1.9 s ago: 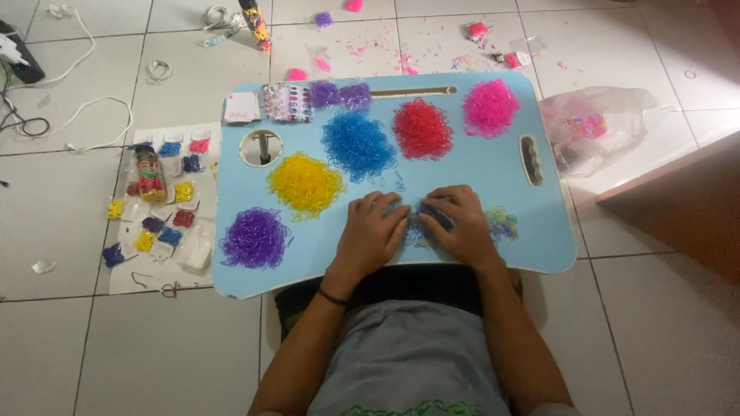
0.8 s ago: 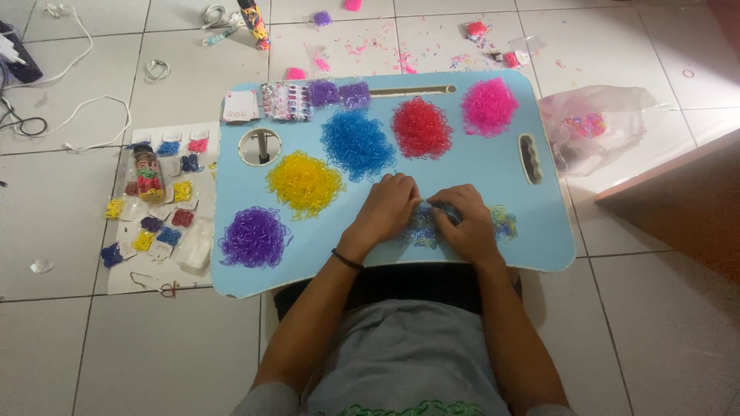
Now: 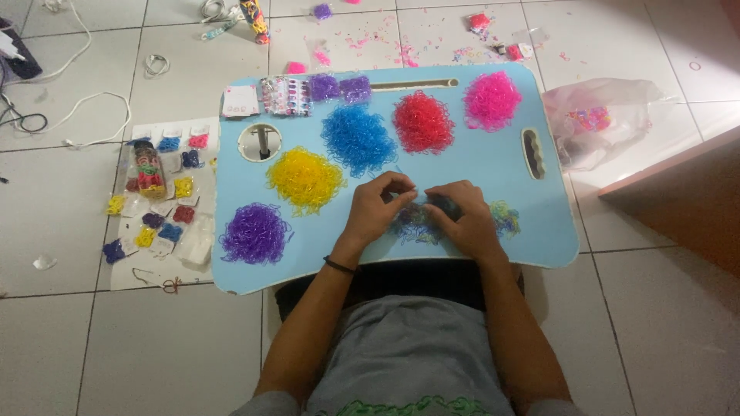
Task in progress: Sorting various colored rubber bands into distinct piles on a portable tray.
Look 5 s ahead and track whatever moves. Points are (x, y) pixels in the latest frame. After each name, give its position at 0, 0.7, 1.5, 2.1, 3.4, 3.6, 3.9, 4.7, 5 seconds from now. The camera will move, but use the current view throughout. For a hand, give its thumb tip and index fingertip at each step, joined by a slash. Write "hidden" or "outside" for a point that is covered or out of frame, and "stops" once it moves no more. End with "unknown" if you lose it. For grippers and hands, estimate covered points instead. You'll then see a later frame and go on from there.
left hand: (415, 193)/(414, 185) (394, 218)/(396, 200) (403, 210)/(401, 205) (401, 213)/(403, 203) (399, 214)/(400, 187) (398, 212)/(399, 184) (399, 212)/(401, 182) (399, 213)/(401, 192) (402, 210)/(403, 197)
right hand: (424, 206)/(426, 193) (419, 218)/(422, 197) (435, 206)/(428, 197) (414, 226)/(415, 202) (406, 216)/(403, 207) (409, 214)/(406, 207) (412, 210)/(407, 210) (418, 203)/(415, 201) (419, 200)/(418, 198)

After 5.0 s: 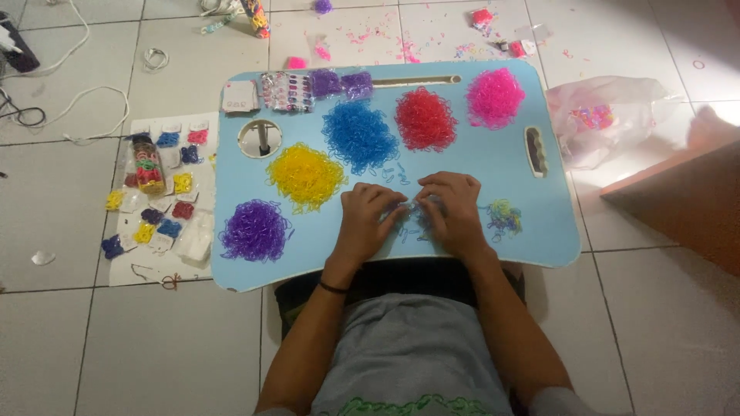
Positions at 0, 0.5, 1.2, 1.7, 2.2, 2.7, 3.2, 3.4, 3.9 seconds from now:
small bunch of blue rubber bands: (395, 176) (395, 176) (393, 181) (387, 178) (384, 167) (371, 152) hidden hidden hidden
left hand: (404, 208)/(405, 195) (377, 190)/(380, 178) (369, 188)/(372, 174) (354, 185)/(361, 172) (367, 182)/(368, 169) (353, 186)/(365, 175) stops
right hand: (422, 198)/(420, 196) (409, 160)/(408, 158) (393, 169)/(385, 174) (392, 163)/(383, 172) (384, 144)/(385, 164) (377, 125)/(370, 141) (393, 123)/(386, 131) (402, 109)/(398, 121) (379, 105)/(375, 116)

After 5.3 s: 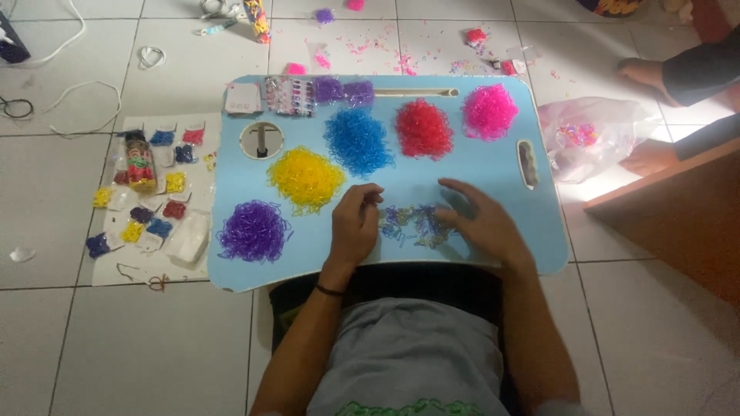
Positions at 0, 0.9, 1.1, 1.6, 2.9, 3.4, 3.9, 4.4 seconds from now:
loose heap of mixed-color rubber bands: (422, 223) (415, 228) (413, 225) (413, 218) (409, 217) (407, 223) (422, 222) (422, 222)
left hand: (370, 201)/(379, 190) (386, 221)/(396, 214) (382, 218)/(385, 211) (390, 236)/(391, 229) (376, 230)/(387, 214) (373, 228)/(386, 212) (377, 219)/(383, 213) (370, 204)/(366, 185)
right hand: (433, 211)/(440, 182) (404, 228)/(401, 211) (403, 234)/(400, 223) (400, 236)/(398, 235) (401, 237)/(388, 235) (396, 226)/(396, 224) (422, 172)/(417, 177) (378, 188)/(375, 184)

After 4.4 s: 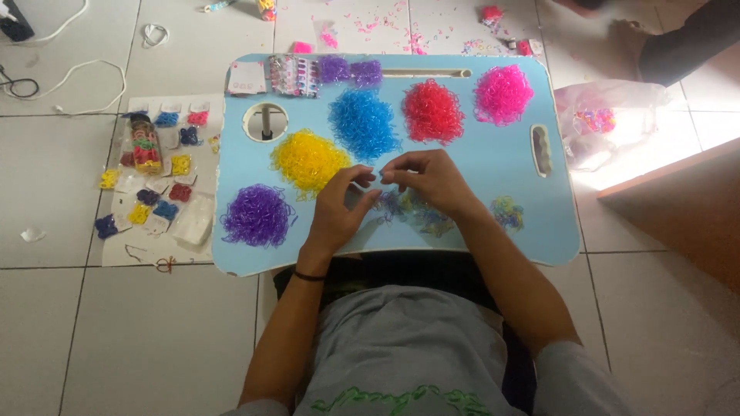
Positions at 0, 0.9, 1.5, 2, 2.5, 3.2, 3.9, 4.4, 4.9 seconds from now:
left hand: (376, 189)/(371, 170) (393, 181)/(390, 174) (389, 162)/(388, 161) (384, 142)/(379, 126) (411, 156)/(417, 160) (376, 132)/(374, 123) (384, 153)/(387, 147) (390, 150)/(384, 147) (383, 136)/(372, 140)
right hand: (384, 173)/(381, 169) (403, 183)/(394, 180) (411, 165)/(408, 160) (426, 158)/(421, 155) (418, 159)/(411, 146) (449, 170)/(448, 167) (440, 196)/(437, 193) stops

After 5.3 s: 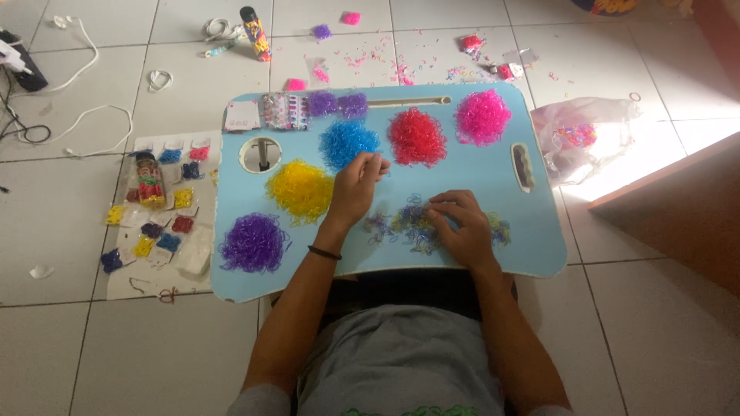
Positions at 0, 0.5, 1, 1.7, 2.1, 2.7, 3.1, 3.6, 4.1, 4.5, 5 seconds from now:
left hand: (376, 155)/(384, 166) (346, 184)/(362, 185) (369, 241)/(372, 220) (396, 228)/(393, 213) (398, 221)/(398, 214) (395, 217)/(394, 216) (395, 216)/(393, 216) (397, 219)/(397, 215) (398, 220)/(398, 213) (391, 215)/(395, 210) (398, 226)/(396, 222)
right hand: (431, 211)/(427, 210) (438, 207)/(435, 205) (404, 238)/(412, 190) (420, 218)/(415, 212) (417, 221)/(414, 212) (405, 221)/(402, 217) (409, 214)/(407, 212) (407, 218)/(405, 214) (413, 214)/(412, 213) (422, 205)/(421, 205) (421, 206)/(419, 208)

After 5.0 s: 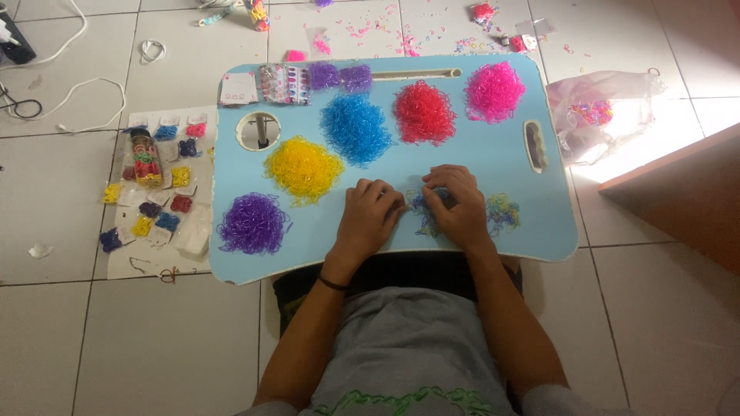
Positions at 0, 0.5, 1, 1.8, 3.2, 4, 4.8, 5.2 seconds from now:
left hand: (402, 207)/(401, 203) (397, 197)/(395, 199) (400, 199)/(397, 199) (403, 208)/(405, 199) (403, 206)/(404, 197) (402, 203)/(403, 197) (387, 192)/(387, 181) (384, 189)/(384, 179)
right hand: (427, 187)/(425, 188) (407, 210)/(406, 208) (414, 208)/(412, 205) (413, 207)/(412, 203) (419, 203)/(423, 198) (416, 204)/(414, 197) (404, 194)/(400, 187) (404, 180)/(400, 174)

